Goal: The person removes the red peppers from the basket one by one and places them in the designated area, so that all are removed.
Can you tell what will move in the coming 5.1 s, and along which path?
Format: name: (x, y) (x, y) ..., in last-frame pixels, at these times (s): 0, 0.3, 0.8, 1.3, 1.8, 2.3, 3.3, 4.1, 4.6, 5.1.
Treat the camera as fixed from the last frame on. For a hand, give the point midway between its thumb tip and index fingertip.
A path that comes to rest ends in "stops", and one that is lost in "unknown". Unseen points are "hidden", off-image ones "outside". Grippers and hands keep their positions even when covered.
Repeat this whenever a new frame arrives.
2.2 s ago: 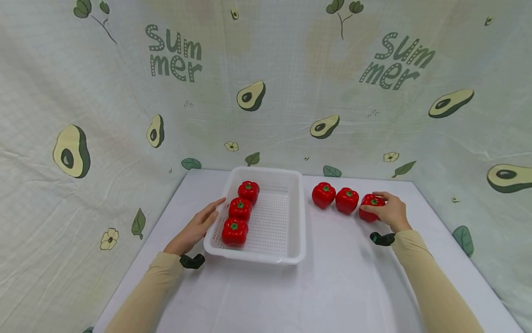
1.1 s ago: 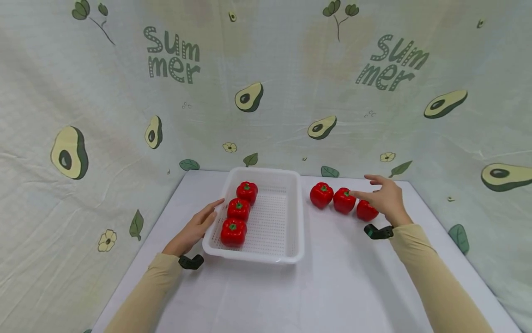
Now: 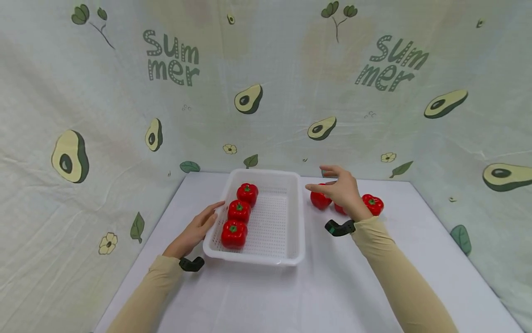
right hand: (318, 176) (304, 176) (284, 180) (270, 186) (262, 184) (256, 184) (247, 188) (245, 189) (247, 189) (249, 187)

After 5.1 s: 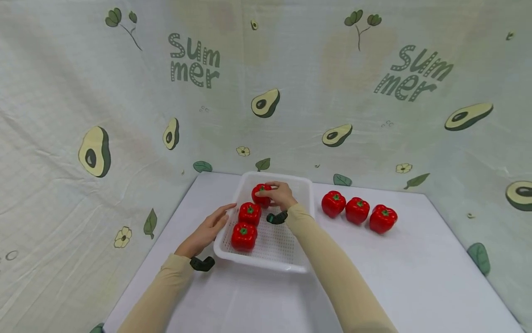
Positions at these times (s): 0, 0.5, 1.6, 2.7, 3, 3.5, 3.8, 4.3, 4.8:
red bell pepper: (263, 195) (265, 191) (282, 179) (324, 184) (332, 190) (339, 202) (338, 210) (334, 217) (331, 219)
right hand: (262, 190) (265, 184) (285, 171) (329, 177) (337, 182) (343, 196) (342, 204) (337, 211) (334, 213)

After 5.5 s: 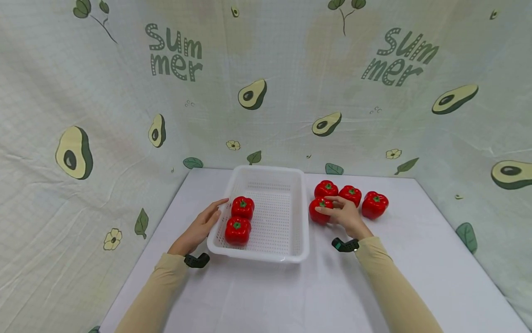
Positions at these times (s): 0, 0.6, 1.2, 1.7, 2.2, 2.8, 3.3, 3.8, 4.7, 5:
right hand: (324, 204) (323, 205) (324, 205) (326, 202) (330, 192) (314, 185) (290, 185) (273, 187) (251, 198) (248, 200)

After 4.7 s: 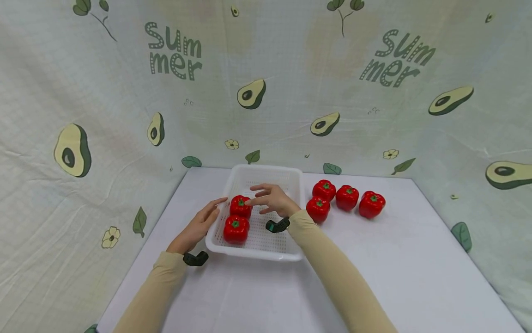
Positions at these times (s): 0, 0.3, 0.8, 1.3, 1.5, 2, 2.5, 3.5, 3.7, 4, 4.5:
red bell pepper: (240, 206) (240, 206) (240, 206) (241, 206) (242, 206) (243, 206) (247, 207) (262, 195) (267, 192) (274, 188) (291, 183)
right hand: (249, 197) (246, 199) (240, 203) (238, 204) (238, 204) (240, 203) (243, 202) (261, 191) (266, 188) (275, 183) (293, 177)

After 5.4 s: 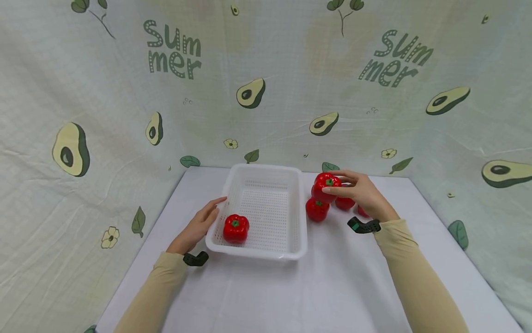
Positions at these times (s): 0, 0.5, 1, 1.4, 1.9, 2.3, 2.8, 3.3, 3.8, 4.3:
red bell pepper: (327, 187) (344, 197) (347, 208) (344, 213) stops
right hand: (332, 181) (350, 191) (354, 203) (349, 208) (347, 210) (347, 210) (348, 210) (349, 209) (353, 199) (336, 186)

